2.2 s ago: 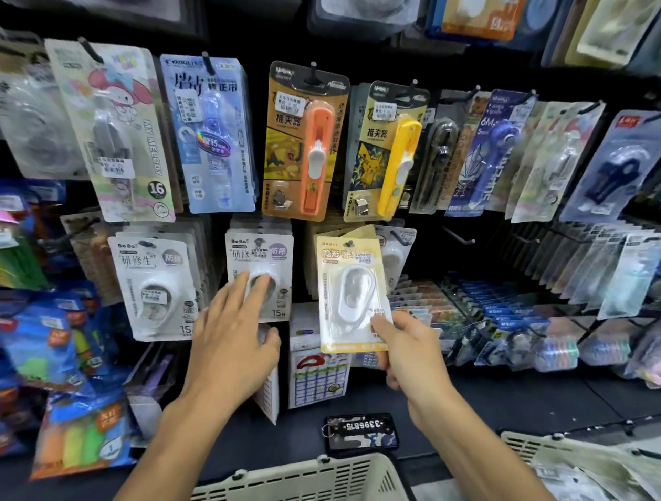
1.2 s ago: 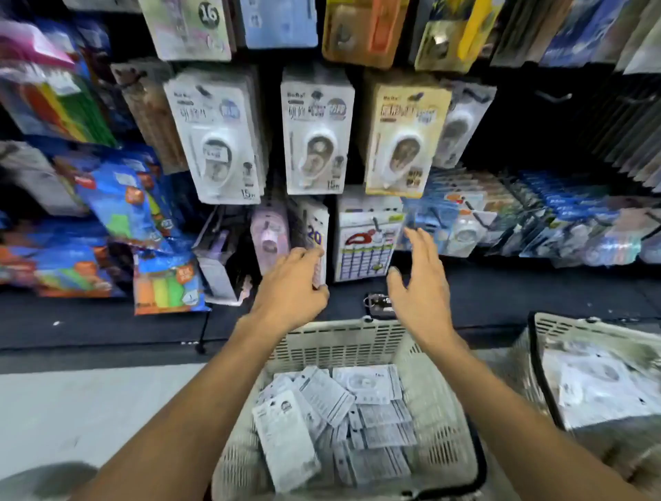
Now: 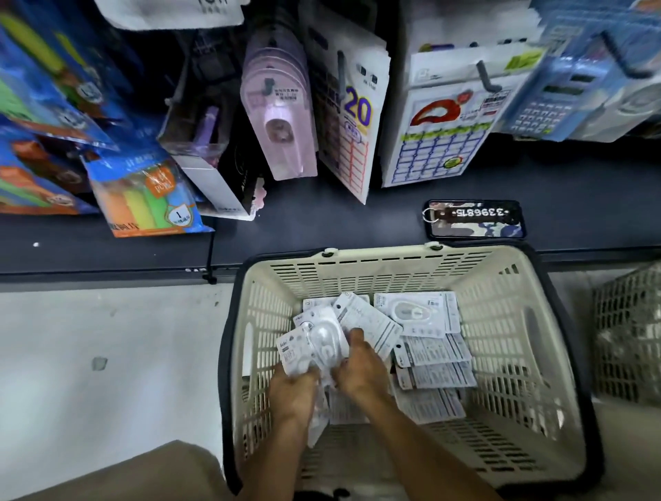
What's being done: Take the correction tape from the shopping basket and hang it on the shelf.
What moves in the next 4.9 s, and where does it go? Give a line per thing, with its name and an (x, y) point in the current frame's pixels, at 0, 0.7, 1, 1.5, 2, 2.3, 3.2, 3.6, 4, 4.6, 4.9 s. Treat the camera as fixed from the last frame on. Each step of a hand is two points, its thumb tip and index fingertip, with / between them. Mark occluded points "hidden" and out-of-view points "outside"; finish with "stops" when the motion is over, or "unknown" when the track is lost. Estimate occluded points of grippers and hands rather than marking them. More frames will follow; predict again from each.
stack of white correction tape packs: (313, 353) (316, 371) (313, 370) (313, 367) (305, 366) (319, 367) (361, 368) (348, 369) (351, 361) (367, 405) (379, 418)
white correction tape pack: (415, 313) (415, 313) (415, 313) (415, 313) (415, 313) (415, 313) (415, 313) (415, 313) (416, 309) (442, 364) (455, 379)
left hand: (314, 368)/(309, 359) (335, 366)/(323, 356) (334, 368)/(316, 354) (330, 351)/(331, 356) (330, 365)/(304, 365) (339, 350)/(311, 347) (380, 355)/(360, 340) (373, 355)/(329, 335) (373, 349)/(327, 327) (403, 393)/(344, 331) (406, 381)/(345, 329)
right hand: (332, 365)/(346, 338) (355, 375)/(353, 354) (381, 333)/(385, 325) (343, 371)/(342, 379) (346, 353)/(351, 355) (353, 372)/(363, 375) (363, 333)/(374, 325) (404, 337)/(401, 333) (408, 314)/(408, 318) (475, 366)/(465, 362) (474, 402)/(467, 401)

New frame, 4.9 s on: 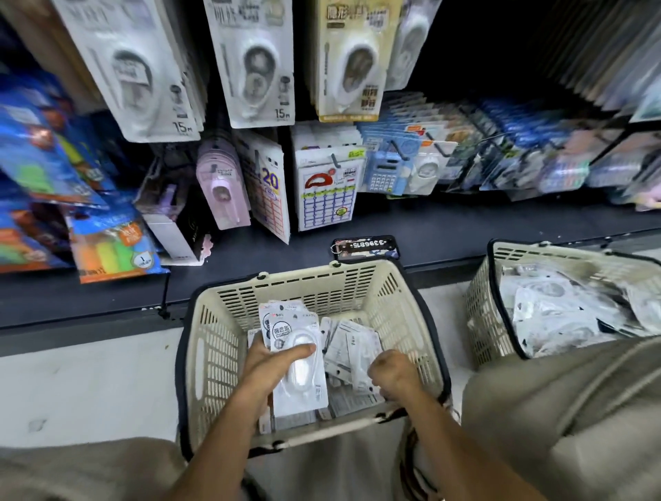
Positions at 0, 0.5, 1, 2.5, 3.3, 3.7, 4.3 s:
stack of white correction tape packs: (295, 362) (287, 363) (294, 366) (319, 162) (349, 97) (335, 82) (332, 81)
white correction tape pack: (364, 359) (352, 348) (346, 333) (379, 103) (435, 8) stops
white correction tape pack: hidden hidden hidden (319, 169) (347, 108) (362, 93) (454, 78)
left hand: (316, 344)/(277, 328) (306, 342)/(265, 343) (314, 339)/(271, 340) (347, 145)/(324, 135) (365, 73)/(347, 77) (367, 22)/(370, 69) (343, 51)/(345, 61)
right hand: (377, 371)/(375, 375) (350, 364)/(375, 353) (334, 338)/(344, 312) (373, 116)/(360, 123) (462, 59)/(484, 45) (394, 74)/(410, 58) (510, 56)/(487, 39)

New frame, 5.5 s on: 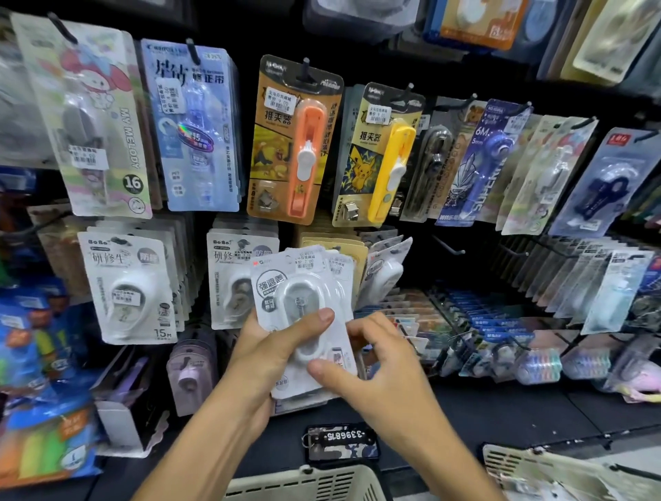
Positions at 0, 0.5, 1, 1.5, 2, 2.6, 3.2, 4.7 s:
stack of white correction tape packs: (304, 320) (303, 313) (300, 316) (302, 353) hidden hidden hidden hidden
white 15m correction tape pack: hidden (318, 376) (311, 380) (306, 379) (305, 323) (295, 322) (289, 327) (279, 326)
white correction tape pack: (302, 322) (407, 294) (386, 281) (386, 281) hidden hidden hidden hidden
white correction tape pack: hidden (296, 303) (295, 305) (325, 300) (386, 287) (388, 288) (383, 281) (396, 291)
left hand: (334, 328)/(318, 298) (314, 320)/(300, 282) (312, 320)/(297, 284) (317, 314)/(303, 283) (315, 312)/(309, 284) (300, 309)/(293, 283) (294, 314)/(291, 288) (281, 314)/(281, 288)
right hand: (314, 365)/(324, 351) (420, 317)/(416, 318) (377, 320)/(385, 309) (339, 343)/(337, 324) (387, 304)/(391, 301) (409, 302)/(434, 298) (389, 251)/(380, 259) (402, 263)/(400, 280)

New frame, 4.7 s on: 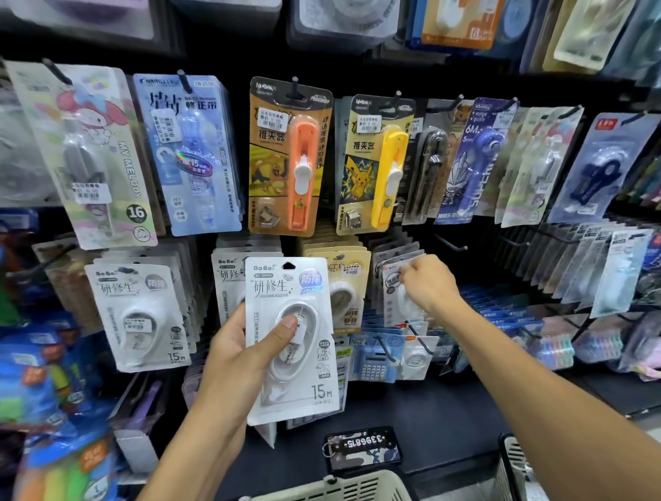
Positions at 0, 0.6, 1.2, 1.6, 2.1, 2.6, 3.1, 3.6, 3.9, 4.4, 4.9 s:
white 15m correction tape pack: (291, 339) (295, 339) (297, 339) (375, 302) (427, 307) (428, 303) (263, 317) (241, 298) (275, 297) hidden hidden
white correction tape pack: (403, 292) (396, 275) (395, 276) (391, 277) (386, 278) (386, 278) (386, 278) (386, 278) (386, 278) hidden hidden
left hand: (294, 328)/(291, 301) (298, 328)/(293, 300) (304, 328)/(296, 300) (365, 305)/(357, 284) (338, 340)/(331, 281) (307, 348)/(299, 291) (182, 351)/(165, 294) (183, 372)/(173, 320) outside outside outside
right hand: (406, 264)/(405, 281) (403, 248)/(403, 263) (401, 248)/(414, 271) (385, 317)/(385, 294) (441, 296)/(440, 280) (440, 297)/(442, 296) (269, 305)/(277, 308) (242, 323)/(259, 336) outside outside outside

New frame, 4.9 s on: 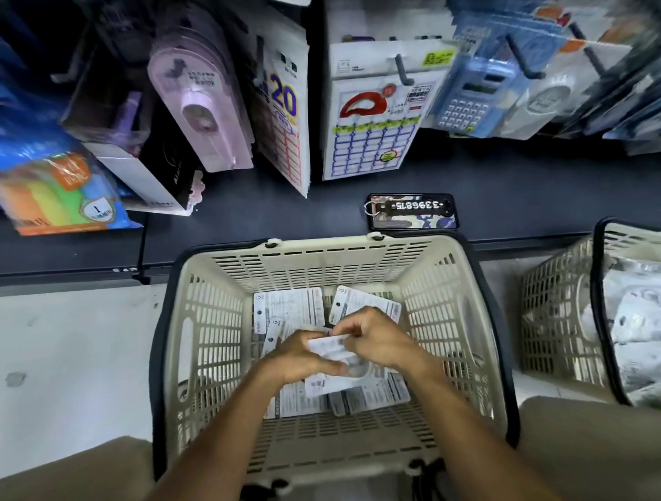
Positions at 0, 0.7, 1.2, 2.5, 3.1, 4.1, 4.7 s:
stack of white correction tape packs: (341, 364) (339, 351) (306, 355) (283, 348) (286, 351) (285, 340) (261, 352)
white correction tape pack: hidden hidden hidden hidden hidden (300, 331) (281, 341)
left hand: (346, 371)/(344, 346) (324, 341)/(309, 312) (310, 360)/(297, 350) (299, 338)/(286, 338) (305, 333)/(289, 331) (287, 334)/(289, 326) (274, 341)/(262, 340)
right hand: (346, 340)/(331, 337) (347, 365)/(335, 342) (376, 337)/(376, 306) (353, 335)/(351, 333) (365, 367)/(346, 334) (333, 343)/(334, 320) (327, 344)/(331, 343)

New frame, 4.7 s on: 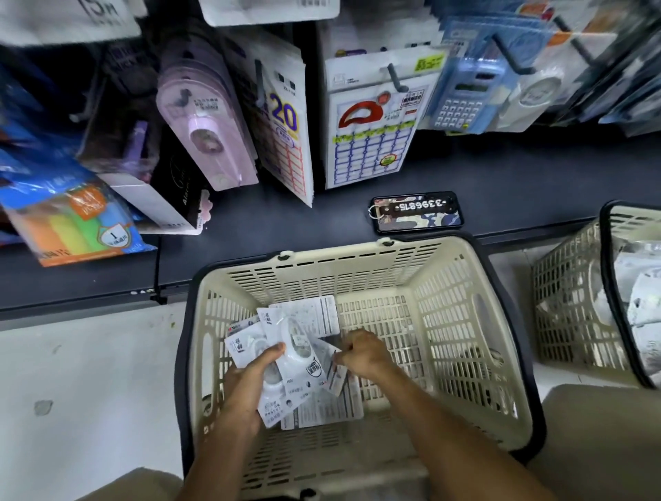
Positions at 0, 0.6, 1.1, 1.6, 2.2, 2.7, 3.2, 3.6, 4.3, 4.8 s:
stack of white correction tape packs: (279, 362) (327, 323) (432, 125) outside hidden outside outside outside outside outside
white correction tape pack: (328, 367) (434, 331) hidden hidden hidden hidden hidden hidden hidden hidden
white correction tape pack: (297, 349) (344, 342) hidden hidden hidden hidden hidden hidden hidden hidden
left hand: (291, 350)/(278, 350) (368, 308)/(344, 274) (635, 48)/(487, 11) unknown
right hand: (343, 349)/(347, 348) (411, 339)/(436, 343) outside/(627, 42) outside outside unknown

